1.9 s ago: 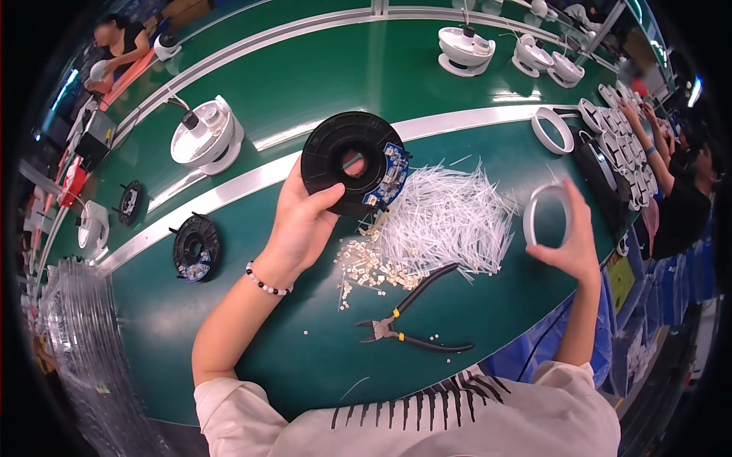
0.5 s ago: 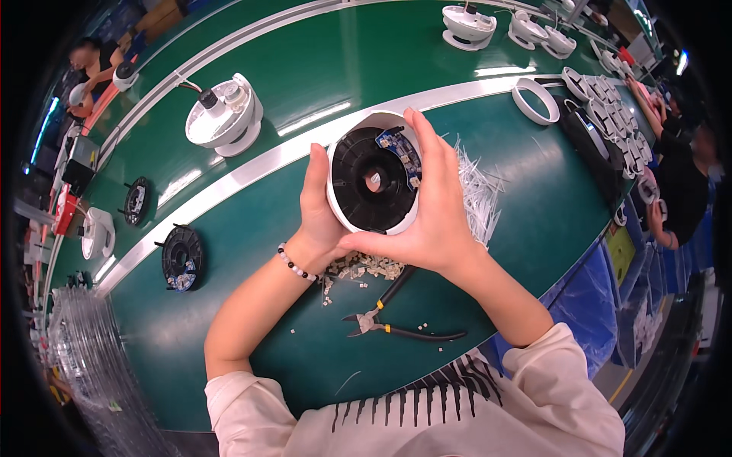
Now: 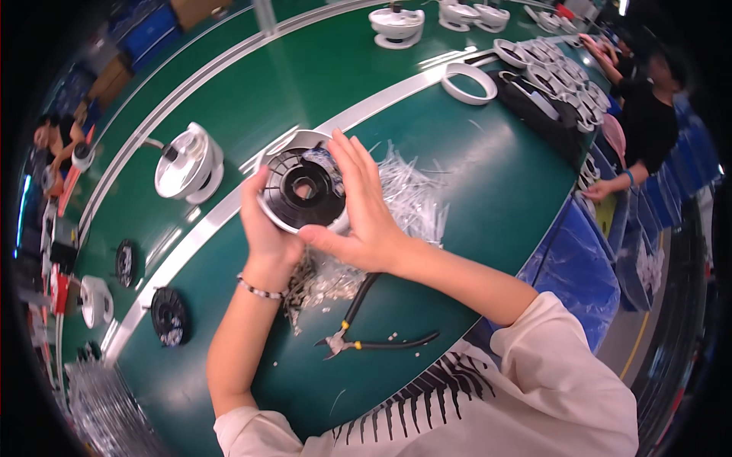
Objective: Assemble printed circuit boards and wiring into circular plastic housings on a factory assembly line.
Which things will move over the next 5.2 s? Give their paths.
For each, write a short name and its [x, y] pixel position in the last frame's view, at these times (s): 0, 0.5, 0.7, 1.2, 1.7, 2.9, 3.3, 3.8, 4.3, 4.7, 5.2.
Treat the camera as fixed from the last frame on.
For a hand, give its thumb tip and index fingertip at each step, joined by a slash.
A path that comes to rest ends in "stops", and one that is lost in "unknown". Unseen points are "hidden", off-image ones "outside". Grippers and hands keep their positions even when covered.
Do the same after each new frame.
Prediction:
black disc with blue circuit board: [304, 187] [316, 98] [397, 47] stops
white plastic ring housing: [302, 183] [319, 95] [392, 49] stops
white plastic ring housing: [469, 83] [468, 87] [481, 82] [333, 330] [278, 298] [214, 282] [208, 302] [194, 332] [213, 285] [222, 144] [275, 68]
black disc with blue circuit board: [169, 316] [169, 316] [169, 316] [174, 309] [155, 280] [216, 290] [205, 301] [196, 331] [213, 288] [220, 145] [273, 68]
left hand: [260, 164]/[296, 153] [267, 91]/[276, 99] [238, 172]/[238, 156] [167, 309]/[146, 298] [149, 294]/[141, 280] [175, 271]/[209, 242] [165, 279]/[196, 248] [140, 293]/[192, 276] [181, 253]/[216, 240] [191, 142]/[209, 137] [227, 106]/[203, 91]
right hand: [302, 239]/[338, 143] [487, 110]/[487, 98] [477, 104]/[480, 100] [374, 372]/[356, 366] [307, 359]/[272, 227] [253, 339]/[204, 212] [258, 345]/[177, 254] [252, 362]/[155, 283] [267, 344]/[220, 256] [383, 383]/[328, 331] [383, 354]/[314, 338]

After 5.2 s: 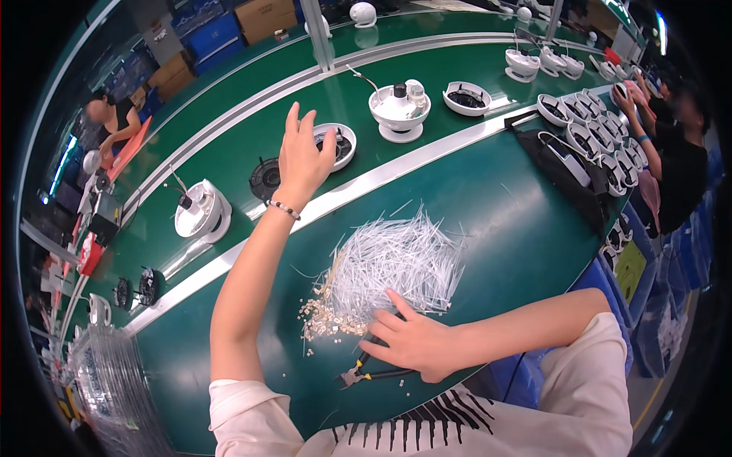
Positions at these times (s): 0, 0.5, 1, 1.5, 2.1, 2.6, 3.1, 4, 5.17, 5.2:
black and yellow cutting pliers: [368, 368] [419, 274] [450, 102] [443, 97] [463, 63] [290, 96] [272, 127] [286, 121] [426, 234] [420, 237]
black disc with blue circuit board: [268, 179] [268, 179] hidden hidden [340, 147] [294, 247] [240, 339] [234, 325] stops
left hand: [329, 132]/[307, 113] [389, 100]/[393, 91] [403, 79]/[395, 82] [422, 80]/[413, 86] [352, 146]/[341, 140] [260, 265]/[268, 249] [227, 373]/[225, 357] [221, 351]/[219, 329] [286, 208]/[271, 195] [269, 201]/[251, 185]
right hand: [425, 365]/[369, 341] [458, 286]/[448, 255] [465, 124]/[473, 99] [456, 116]/[465, 100] [480, 85]/[488, 65] [323, 95]/[307, 73] [301, 112]/[279, 104] [311, 89]/[293, 96] [435, 254]/[436, 212] [430, 254]/[429, 213]

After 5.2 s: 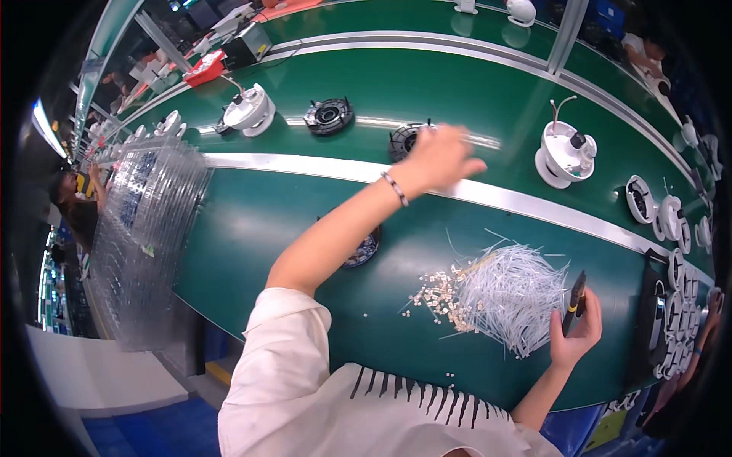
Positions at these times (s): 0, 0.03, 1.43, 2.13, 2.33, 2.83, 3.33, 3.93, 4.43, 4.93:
black and yellow cutting pliers: [574, 304] [570, 302] [561, 300] [554, 237] [420, 55] [315, 73] [335, 78] [354, 79] [458, 53] [550, 298]
black disc with blue circuit board: [328, 115] [328, 115] [381, 122] [235, 221] [238, 227] stops
black disc with blue circuit board: hidden hidden [232, 129] [232, 129] [232, 129] [232, 129] [232, 129] [232, 129] [232, 129] [303, 123]
left hand: [469, 173]/[461, 150] [458, 155]/[448, 127] [390, 135]/[399, 120] [231, 244]/[232, 226] [224, 252]/[233, 234] [217, 252]/[222, 236] [209, 246]/[211, 228] [326, 90]/[325, 89] [339, 105]/[341, 82] [323, 134]/[313, 127]
right hand: [556, 313]/[582, 288] [553, 310]/[578, 284] [559, 307]/[575, 285] [566, 247]/[573, 209] [454, 65]/[422, 26] [338, 64]/[323, 55] [360, 66]/[351, 60] [383, 67]/[374, 65] [486, 70]/[471, 29] [535, 290]/[553, 279]

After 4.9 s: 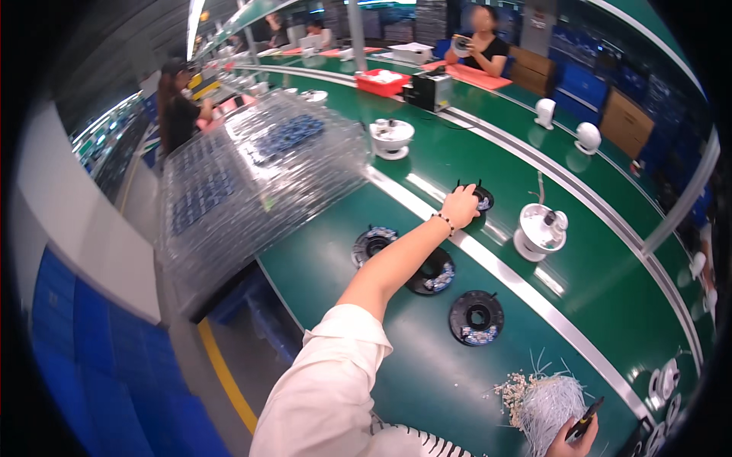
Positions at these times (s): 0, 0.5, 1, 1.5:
black and yellow cutting pliers: [583, 422] [576, 397] [567, 407] outside
black disc with blue circuit board: [474, 200] [405, 207] stops
left hand: [475, 216]/[470, 205] [451, 240]/[451, 216] [351, 354]/[358, 344] unknown
right hand: [577, 412]/[591, 408] [556, 416]/[560, 376] [539, 412]/[562, 382] outside

